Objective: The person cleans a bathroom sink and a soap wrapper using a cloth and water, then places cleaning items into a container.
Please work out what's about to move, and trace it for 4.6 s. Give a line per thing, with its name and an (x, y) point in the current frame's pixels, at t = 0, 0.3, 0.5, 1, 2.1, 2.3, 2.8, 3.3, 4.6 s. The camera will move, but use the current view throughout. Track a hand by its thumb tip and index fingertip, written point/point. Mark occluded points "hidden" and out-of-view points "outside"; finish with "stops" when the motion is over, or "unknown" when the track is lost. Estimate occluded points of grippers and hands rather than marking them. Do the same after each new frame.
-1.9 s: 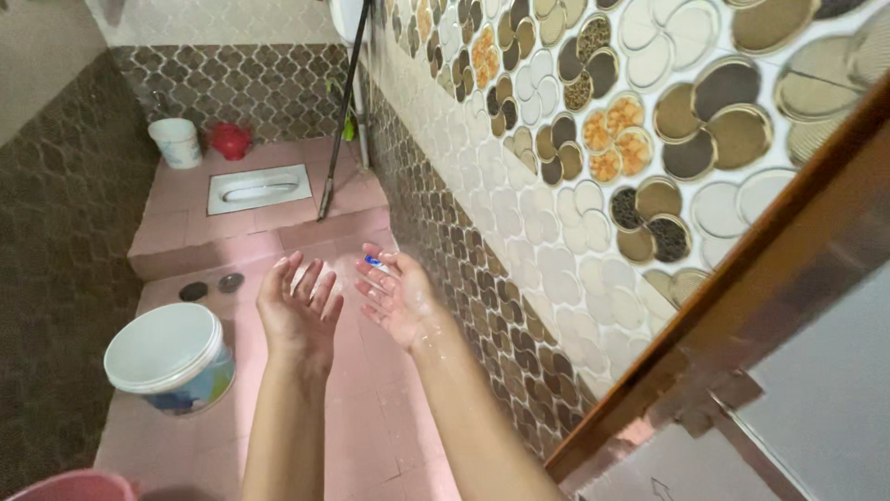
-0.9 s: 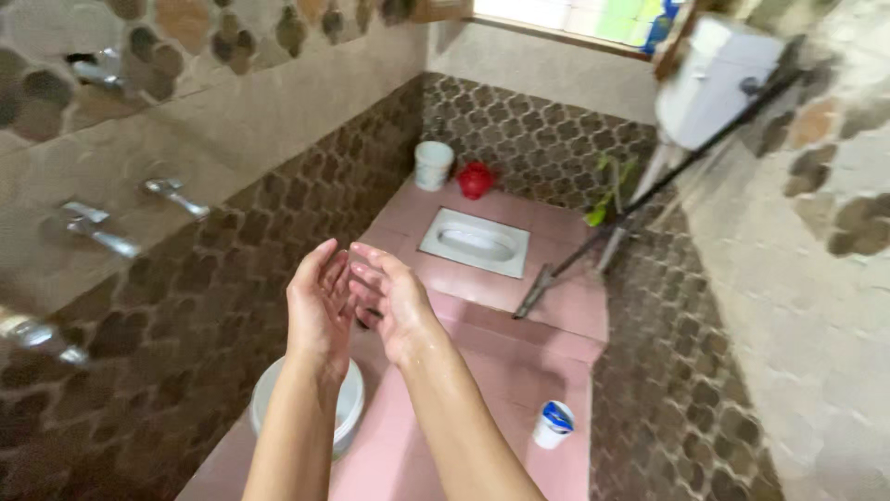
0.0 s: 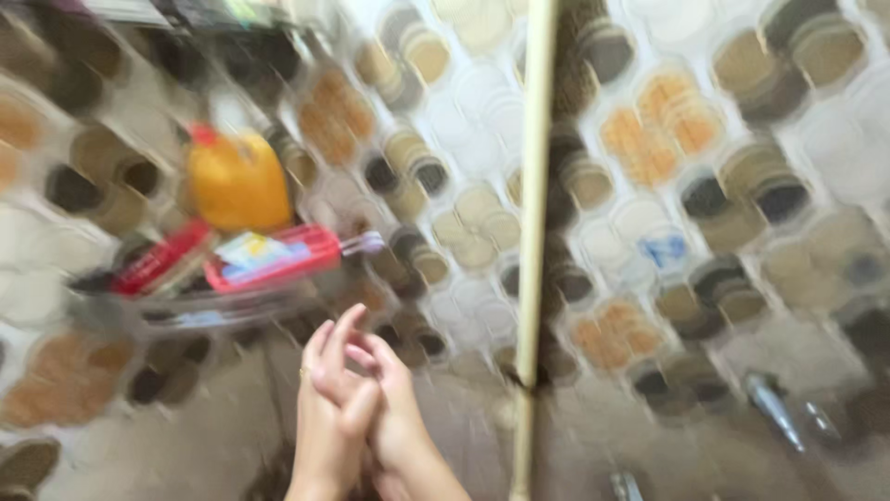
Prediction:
left hand: (372, 380)/(354, 313) (379, 268)/(356, 169) (344, 233)/(331, 127) (225, 172)/(203, 142) (218, 422)/(194, 346) (366, 381)/(349, 323) (844, 410)/(807, 355) outside unknown
right hand: (324, 374)/(345, 336) (318, 241)/(340, 194) (269, 205)/(294, 141) (137, 165)/(154, 158) (140, 454)/(186, 338) (314, 400)/(339, 320) (782, 406)/(787, 367) outside unknown

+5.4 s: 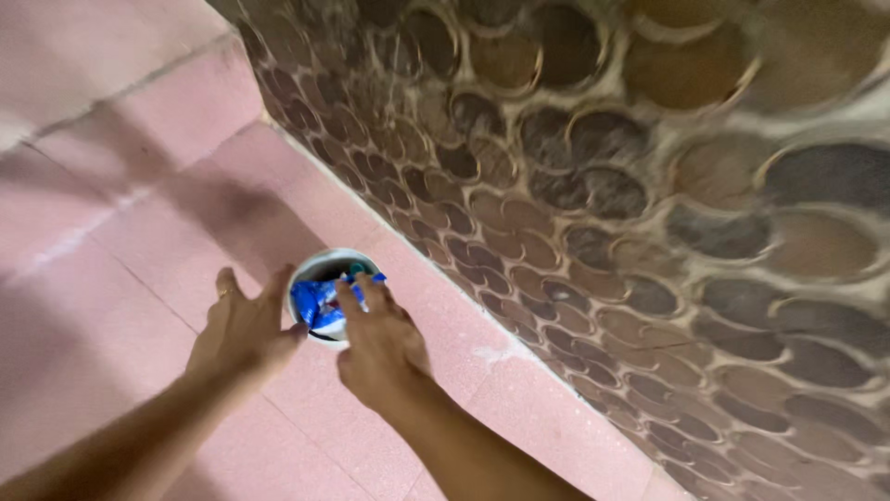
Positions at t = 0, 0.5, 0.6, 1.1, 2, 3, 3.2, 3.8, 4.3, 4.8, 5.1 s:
small white plastic tub with yellow label: (335, 296) (328, 327) (326, 333) (319, 479) outside hidden hidden hidden hidden hidden hidden
blue and white detergent packet: (328, 299) (314, 395) (315, 411) outside hidden hidden hidden hidden hidden hidden hidden
left hand: (295, 335)/(284, 264) (327, 402)/(311, 355) (309, 405)/(303, 371) (245, 465)/(266, 468) outside unknown
right hand: (351, 354)/(348, 282) (339, 411)/(335, 372) (344, 403)/(335, 379) outside/(266, 475) unknown

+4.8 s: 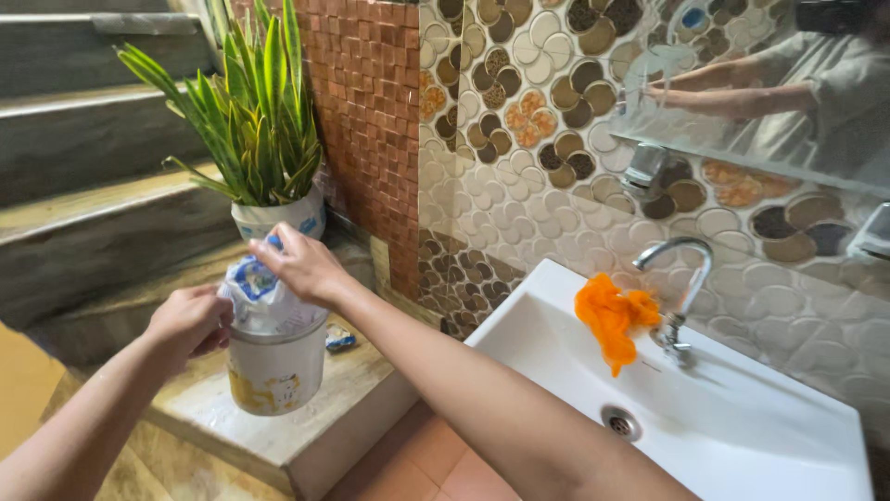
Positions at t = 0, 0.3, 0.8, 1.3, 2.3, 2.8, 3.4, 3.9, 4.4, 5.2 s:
small white plastic tub with yellow label: (275, 362) (277, 307) (287, 334) (293, 379) hidden hidden hidden hidden hidden hidden
blue and white detergent packet: (268, 289) (273, 245) (292, 298) (305, 352) (412, 198) (565, 247) (580, 314) (597, 341) (615, 347) (586, 347)
left hand: (229, 309)/(241, 306) (241, 272)/(245, 256) (272, 330)/(270, 314) (280, 383)/(277, 365) (377, 186)/(404, 184) (566, 288)/(593, 296) (544, 321)/(567, 319) (588, 295)/(585, 293) (580, 302)/(590, 302) (567, 312)/(577, 316)
right hand: (253, 257)/(275, 250) (278, 227)/(296, 217) (303, 294)/(308, 287) (315, 348)/(318, 353) (423, 201)/(432, 205) (552, 268)/(605, 238) (625, 286)/(629, 286) (603, 296)/(610, 288) (661, 331)/(646, 319) (621, 328)/(625, 330)

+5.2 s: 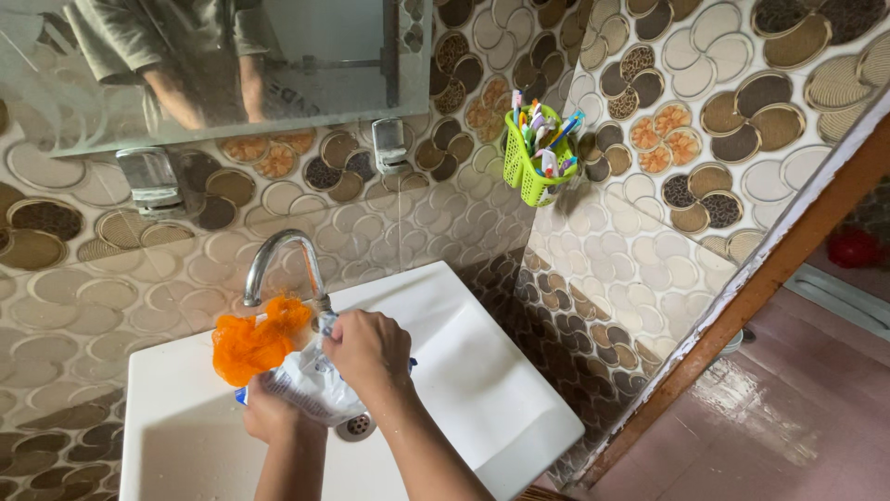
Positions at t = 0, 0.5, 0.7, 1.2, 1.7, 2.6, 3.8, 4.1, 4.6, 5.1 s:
blue and white detergent packet: (314, 384) (321, 398) (334, 418) (339, 404) (342, 382) (353, 394) (315, 363) (313, 342) (303, 357) (262, 380)
left hand: (261, 372)/(273, 362) (258, 404)/(268, 404) (265, 405)/(282, 401) (265, 397)/(288, 379) (312, 356)/(309, 361) (314, 362)/(333, 370) (254, 370)/(282, 355) (258, 370)/(279, 358) (237, 374)/(256, 366) (206, 376)/(236, 363)
right hand: (329, 341)/(334, 339) (309, 363)/(324, 368) (335, 381)/(325, 382) (343, 367)/(347, 367) (363, 377)/(358, 371) (358, 388)/(357, 381) (316, 324)/(310, 313) (318, 296)/(314, 287) (332, 312)/(334, 302) (328, 313)/(325, 304)

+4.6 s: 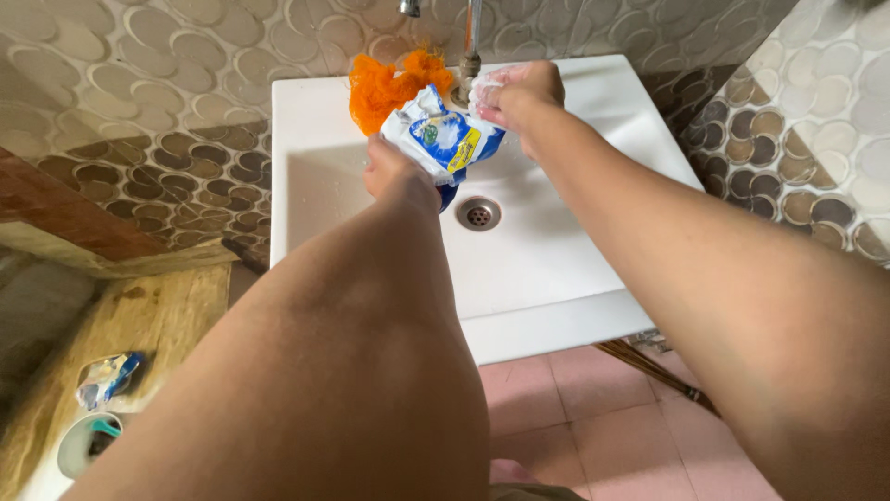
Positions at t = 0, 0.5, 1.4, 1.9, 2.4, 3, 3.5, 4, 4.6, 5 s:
blue and white detergent packet: (439, 138) (396, 150) (466, 72) (413, 124) (324, 91) (228, 103) (369, 105) (529, 101) (545, 108) (469, 142)
left hand: (375, 132)/(392, 134) (346, 125)/(374, 124) (385, 176)/(414, 170) (360, 112)/(392, 111) (270, 76)/(309, 66) (166, 95)/(210, 75) (318, 85)/(348, 88) (500, 46)/(531, 51) (522, 40)/(515, 63) (433, 129)/(447, 115)

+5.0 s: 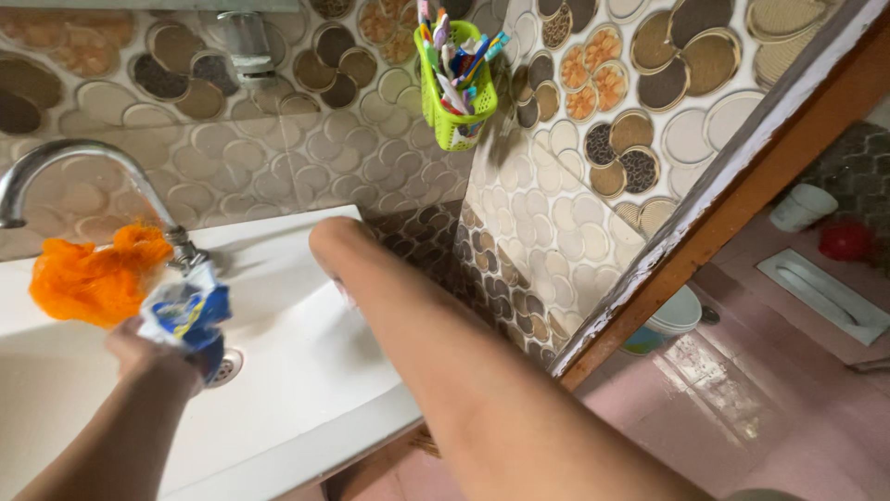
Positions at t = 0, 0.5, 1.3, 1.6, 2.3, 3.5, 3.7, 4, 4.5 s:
blue and white detergent packet: (188, 317) (57, 389) outside outside outside outside outside hidden hidden
left hand: (132, 317)/(160, 297) outside/(22, 382) outside outside outside outside outside outside outside
right hand: (284, 212)/(284, 213) (61, 180)/(37, 148) outside outside outside outside outside outside outside

